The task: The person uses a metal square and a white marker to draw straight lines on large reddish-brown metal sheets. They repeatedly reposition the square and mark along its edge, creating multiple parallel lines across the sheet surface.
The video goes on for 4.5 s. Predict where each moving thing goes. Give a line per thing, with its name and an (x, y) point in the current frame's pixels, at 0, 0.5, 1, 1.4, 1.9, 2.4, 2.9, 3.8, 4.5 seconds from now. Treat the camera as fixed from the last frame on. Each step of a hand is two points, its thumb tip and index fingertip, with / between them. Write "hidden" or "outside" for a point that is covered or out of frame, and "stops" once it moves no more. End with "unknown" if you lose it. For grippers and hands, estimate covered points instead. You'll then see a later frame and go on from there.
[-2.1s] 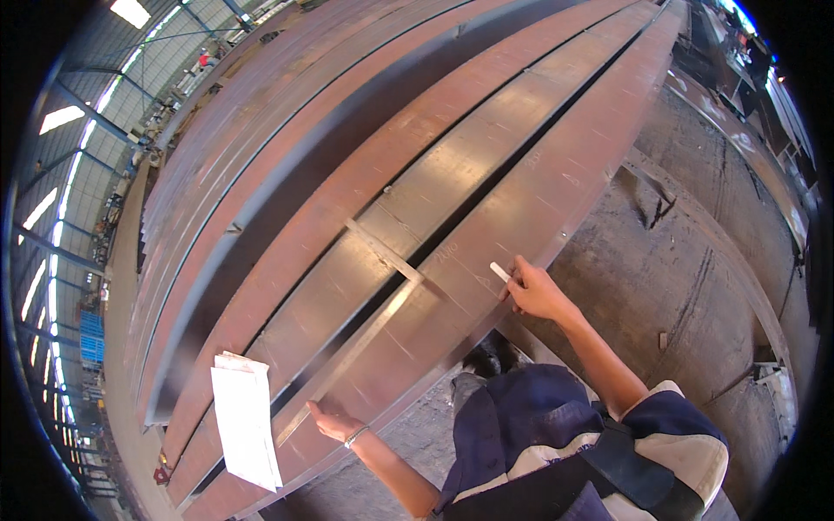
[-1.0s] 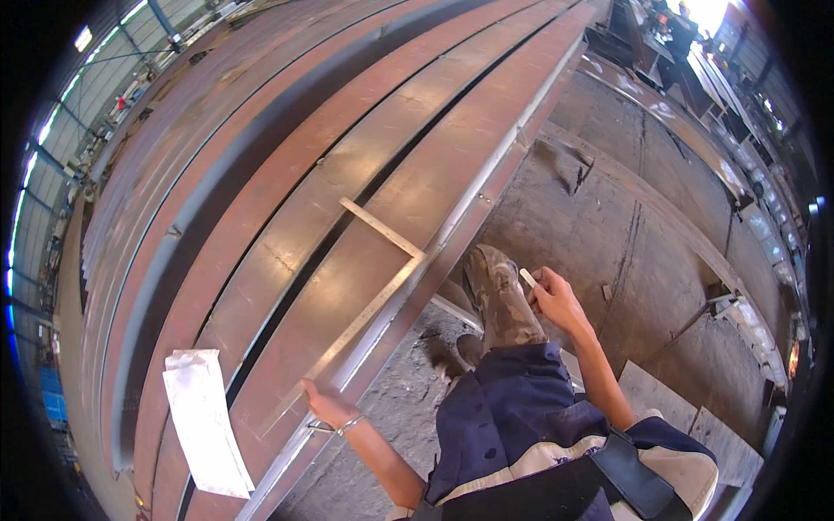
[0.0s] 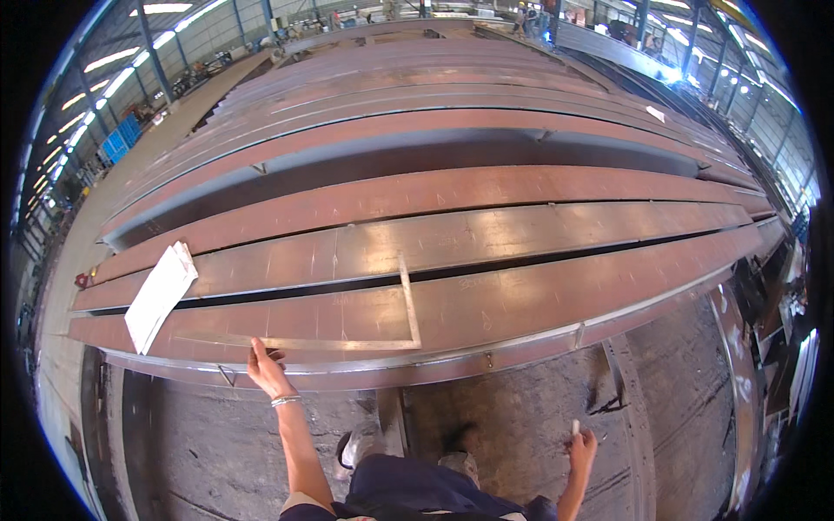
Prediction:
L-shaped metal square: (349, 345) (368, 359) (365, 338) (334, 310) (320, 308) (320, 309) (321, 308) (322, 308) (331, 319)
white marker stick: (575, 429) (591, 405) (497, 347) (415, 294) (380, 292) (378, 296) (380, 294) (385, 294) (384, 262)
left hand: (249, 336)/(264, 342) (274, 359)/(289, 360) (269, 328)/(281, 334) (255, 302)/(268, 309) (253, 305)/(248, 321) (261, 306)/(240, 322) (260, 306)/(246, 321) (259, 306)/(239, 320) (261, 304)/(240, 319)
right hand: (577, 433)/(572, 431) (586, 411)/(585, 417) (486, 347)/(488, 355) (406, 294)/(417, 297) (371, 293)/(382, 302) (368, 297)/(380, 303) (369, 298)/(379, 303) (371, 298)/(384, 309) (384, 272)/(392, 269)

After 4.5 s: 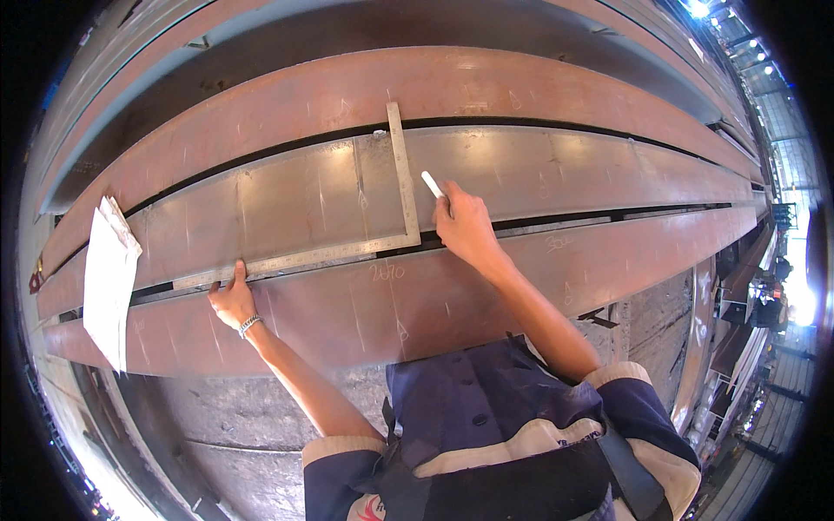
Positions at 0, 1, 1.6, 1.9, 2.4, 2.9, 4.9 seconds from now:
L-shaped metal square: (341, 251) (341, 249) (348, 256) (370, 290) (395, 227) (388, 236) (406, 248)
white marker stick: (433, 185) (416, 173) (475, 189) (497, 216) (500, 209) (490, 209) (507, 210)
left hand: (241, 258)/(217, 281) (245, 258)/(222, 279) (233, 281)/(244, 283) (246, 303)/(260, 301) (276, 235)/(281, 251) (277, 241)/(273, 259) (286, 261)/(271, 284)
right hand: (435, 202)/(445, 196) (422, 180)/(427, 175) (485, 203)/(479, 199) (506, 230)/(494, 226) (487, 227)/(494, 217) (473, 227)/(486, 216) (487, 229)/(498, 214)

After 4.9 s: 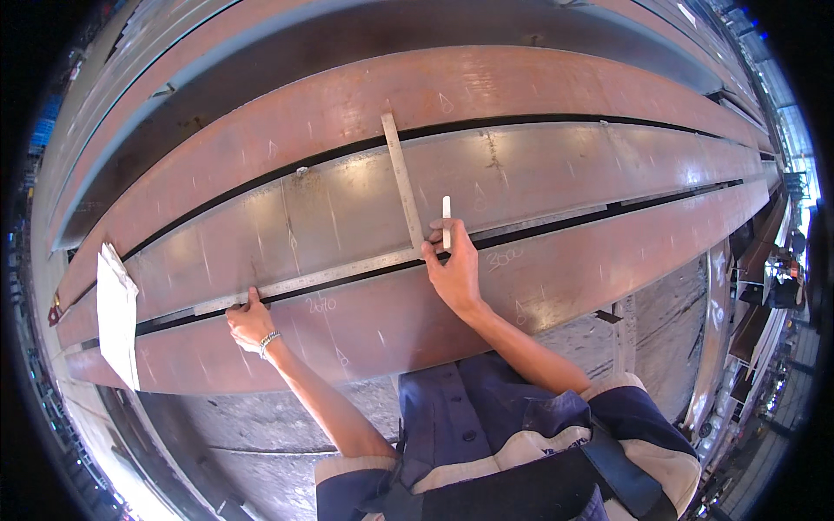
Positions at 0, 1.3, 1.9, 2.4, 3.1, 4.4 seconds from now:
white marker stick: (447, 221) (450, 215) (453, 215) (457, 190) (427, 178) (451, 208)
right hand: (427, 244)/(437, 227) (433, 236)/(443, 220) (433, 235)/(444, 220) (454, 212)/(457, 205) (433, 190)/(437, 177) (435, 233)/(441, 219)

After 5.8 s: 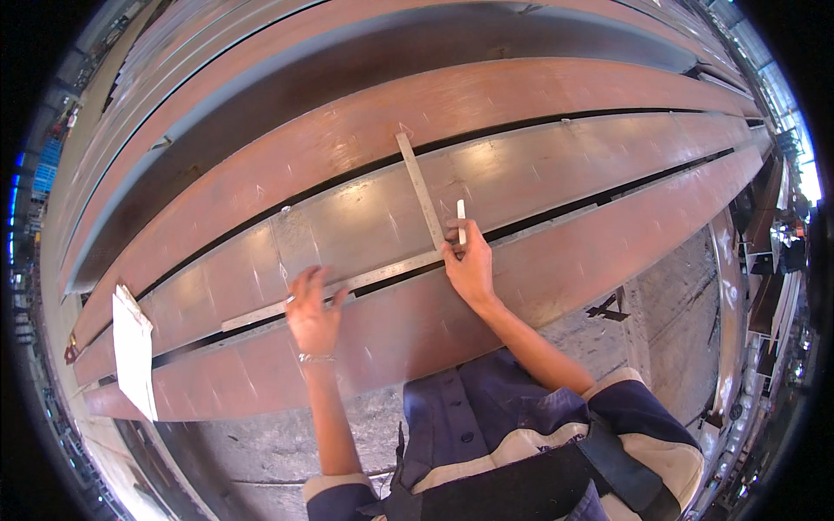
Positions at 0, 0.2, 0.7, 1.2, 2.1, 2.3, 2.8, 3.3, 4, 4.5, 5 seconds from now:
white marker stick: (461, 221) (462, 220) (463, 216) (463, 217) (467, 219) (468, 219) (468, 220) (468, 219) (448, 170) (463, 214) (461, 214)
left hand: (338, 289)/(326, 272) (357, 292)/(356, 273) (352, 296)/(353, 283) (349, 304)/(358, 279) (348, 312)/(360, 278) (347, 313)/(361, 278) (348, 304)/(364, 277) (350, 315)/(361, 278) (350, 305)/(365, 276) stops
right hand: (445, 244)/(452, 225) (446, 245)/(453, 224) (450, 240)/(456, 218) (447, 243)/(456, 221) (453, 243)/(459, 222) (454, 242)/(459, 222) (454, 242)/(459, 223) (452, 244)/(460, 222) (450, 192)/(452, 181) (451, 241)/(458, 225) (448, 241)/(457, 225)

